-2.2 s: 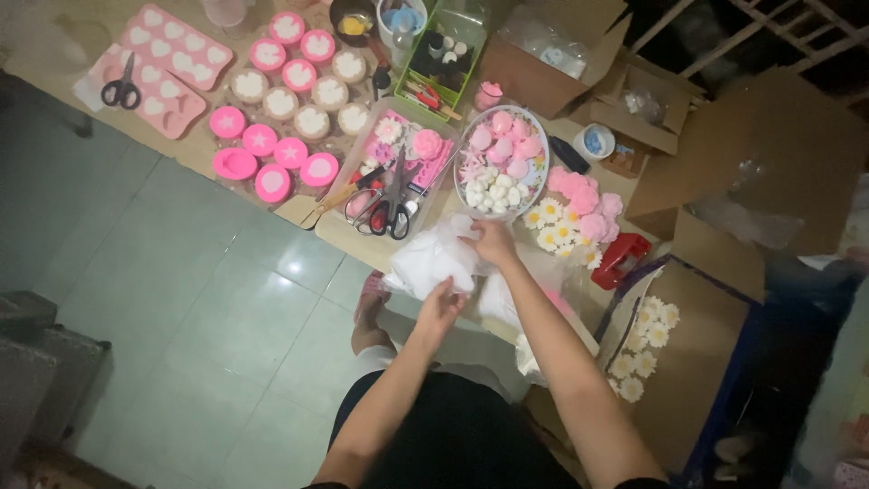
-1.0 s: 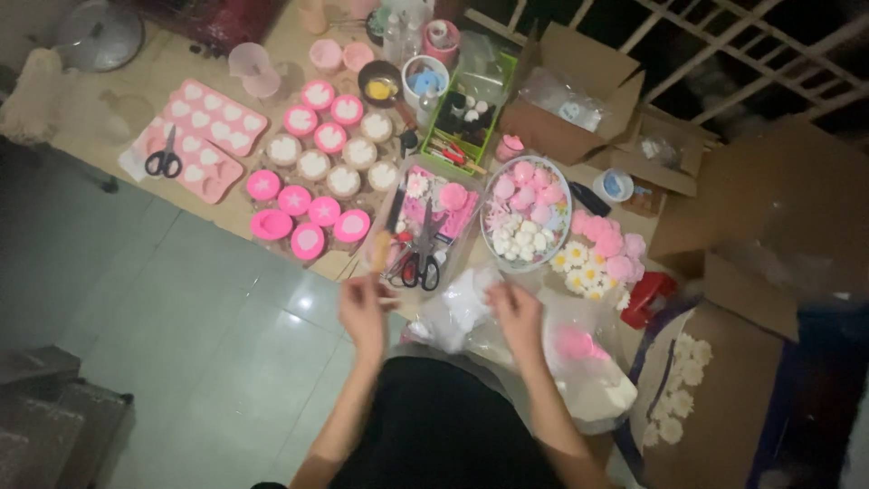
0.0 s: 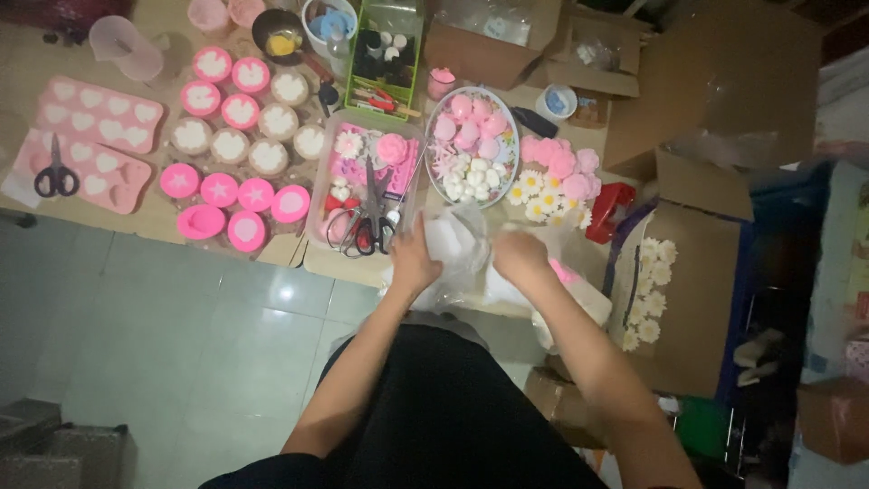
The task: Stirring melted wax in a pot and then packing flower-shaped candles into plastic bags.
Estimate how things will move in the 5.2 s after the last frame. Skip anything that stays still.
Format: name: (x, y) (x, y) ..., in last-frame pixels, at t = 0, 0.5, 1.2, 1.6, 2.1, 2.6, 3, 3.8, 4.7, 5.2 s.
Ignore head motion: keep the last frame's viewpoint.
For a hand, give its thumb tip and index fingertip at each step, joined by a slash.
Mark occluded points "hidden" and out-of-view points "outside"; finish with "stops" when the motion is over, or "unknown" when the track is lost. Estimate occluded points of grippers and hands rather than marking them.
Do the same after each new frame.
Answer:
knife with wooden handle: (509, 256) (489, 239) (481, 235) (477, 233) (470, 234) (478, 233) (483, 231) (479, 258) (484, 247) (470, 228)
left hand: (431, 261)/(416, 209) (448, 272)/(425, 212) (458, 274)/(428, 223) (455, 274)/(429, 223) stops
right hand: (503, 248)/(505, 247) (506, 243)/(506, 241) (494, 238)/(489, 233) (493, 233)/(491, 228) (484, 232)/(486, 227) (465, 236)/(470, 229) (492, 228)/(499, 231) (487, 277)/(489, 273) (494, 259)/(501, 263) (483, 229)/(488, 225)

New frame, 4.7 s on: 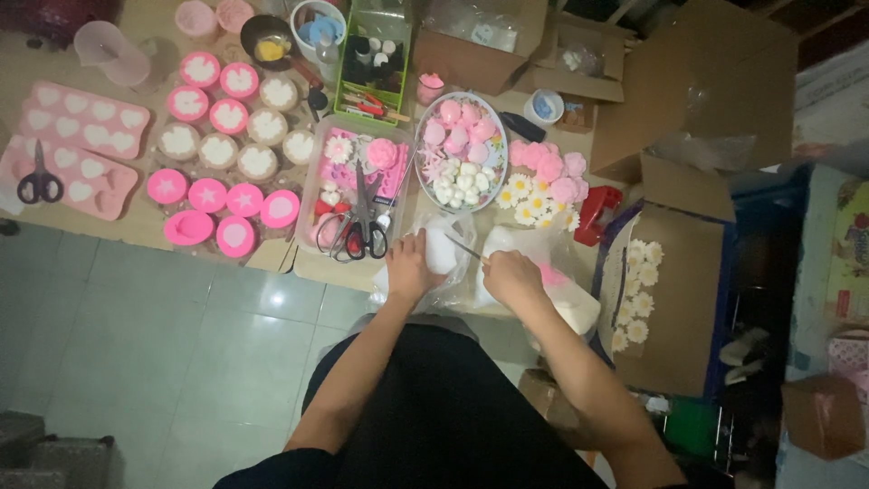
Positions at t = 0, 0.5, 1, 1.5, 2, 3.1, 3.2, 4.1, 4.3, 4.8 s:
knife with wooden handle: (475, 254) (461, 235) (464, 229) (467, 224) (466, 236) hidden hidden (474, 261) (475, 265) (472, 251)
right hand: (486, 266)/(493, 270) (474, 236)/(479, 232) (457, 229)/(456, 223) (480, 222)/(485, 219) (484, 236)/(485, 229) (458, 240)/(456, 235) (461, 244)/(460, 240) (483, 278)/(492, 272) (490, 282)/(489, 282) (487, 255)/(490, 255)

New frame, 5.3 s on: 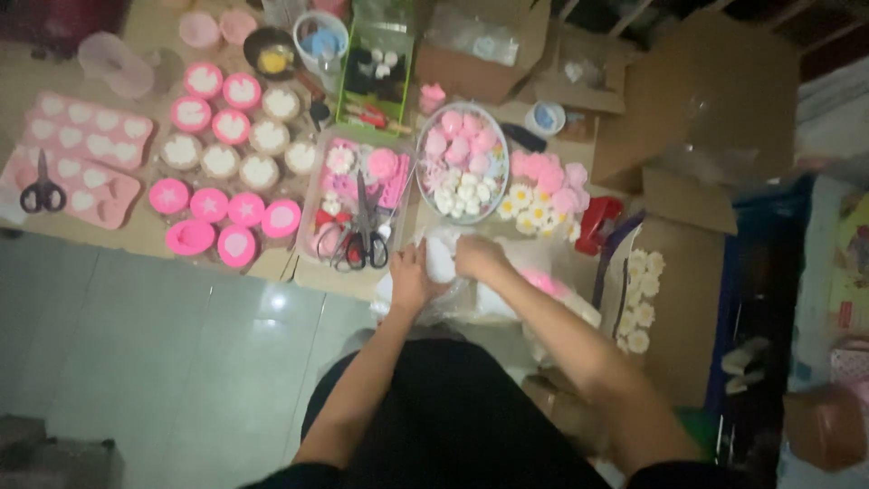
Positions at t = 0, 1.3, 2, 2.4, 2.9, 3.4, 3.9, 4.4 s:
knife with wooden handle: hidden (450, 250) (471, 242) (469, 247) (461, 243) (457, 244) (446, 241) (455, 248)
right hand: (464, 264)/(467, 260) (448, 252)/(461, 238) (479, 239)/(485, 240) (489, 248)/(490, 252) (476, 241)/(484, 242) (470, 235)/(475, 230) (462, 242)/(465, 234) (449, 237)/(447, 230)

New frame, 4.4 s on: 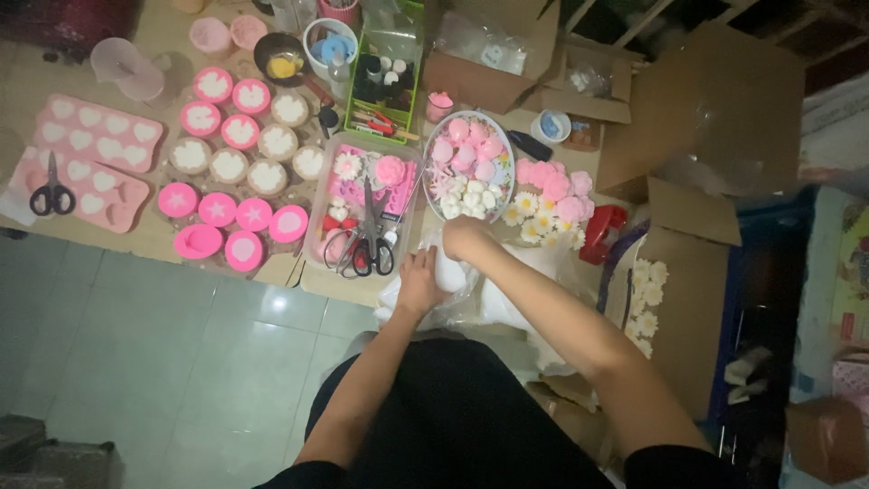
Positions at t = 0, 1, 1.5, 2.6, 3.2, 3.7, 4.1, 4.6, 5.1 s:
knife with wooden handle: (467, 257) (482, 270) (482, 273) (475, 273) hidden hidden hidden (484, 257) (485, 280)
right hand: (462, 246)/(459, 240) (495, 289)/(500, 284) (485, 289)/(491, 289) (493, 291)/(494, 292) (464, 257)/(465, 253) (458, 252)/(456, 245) (467, 272)/(466, 272) (492, 267)/(499, 273) (500, 297)/(504, 298)

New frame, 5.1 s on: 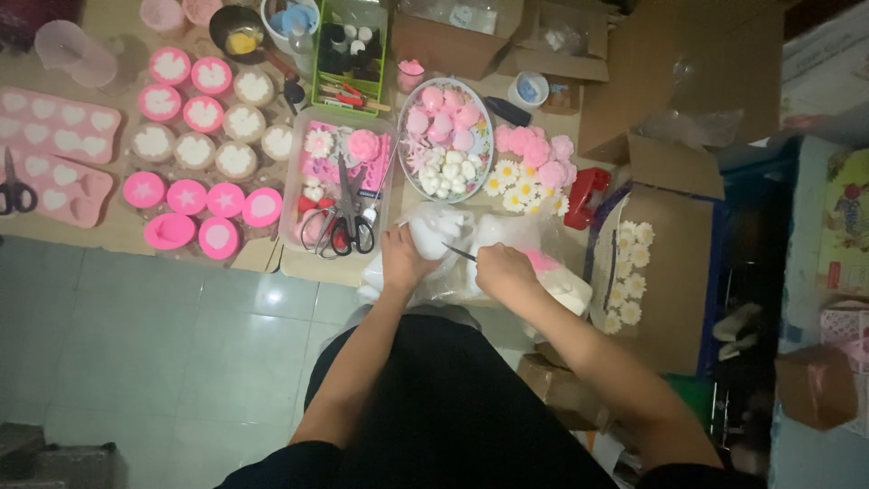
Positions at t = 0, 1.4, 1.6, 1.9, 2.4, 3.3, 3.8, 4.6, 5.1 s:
knife with wooden handle: (468, 255) hidden (450, 245) (462, 258) (468, 258) (459, 266) (458, 264) (457, 246) (439, 226)
right hand: (483, 271)/(488, 273) (452, 240)/(451, 237) (456, 249)/(460, 253) (476, 277)/(479, 279) (477, 264)/(487, 274) (462, 279)/(463, 281) (463, 283)/(466, 281) (476, 261)/(476, 263) (454, 217)/(454, 212)

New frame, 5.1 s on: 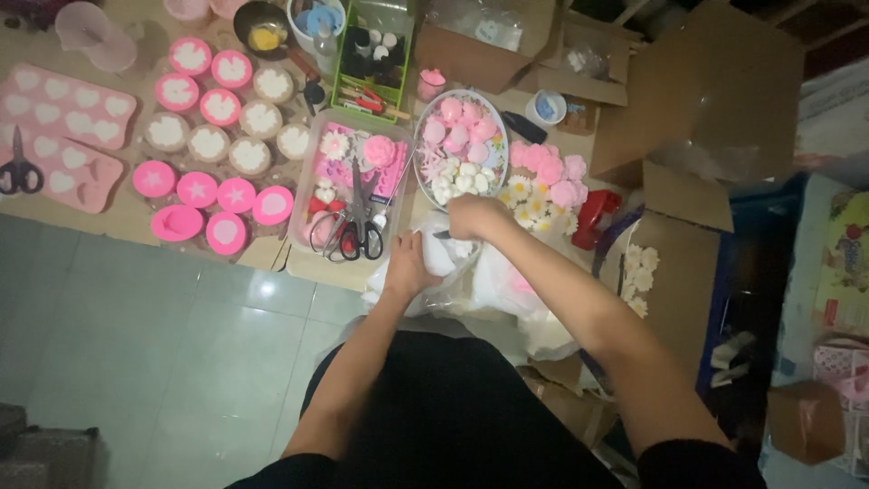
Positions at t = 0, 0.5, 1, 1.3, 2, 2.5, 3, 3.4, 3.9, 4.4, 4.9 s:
right hand: (463, 228)/(463, 222) (452, 237)/(451, 232) (479, 241)/(479, 233) (475, 243)/(474, 238) (427, 237)/(430, 230) (483, 237)/(485, 235) (459, 247)/(459, 243) (440, 239)/(437, 234) (456, 246)/(457, 243) (464, 250)/(464, 248) (440, 247)/(439, 241)

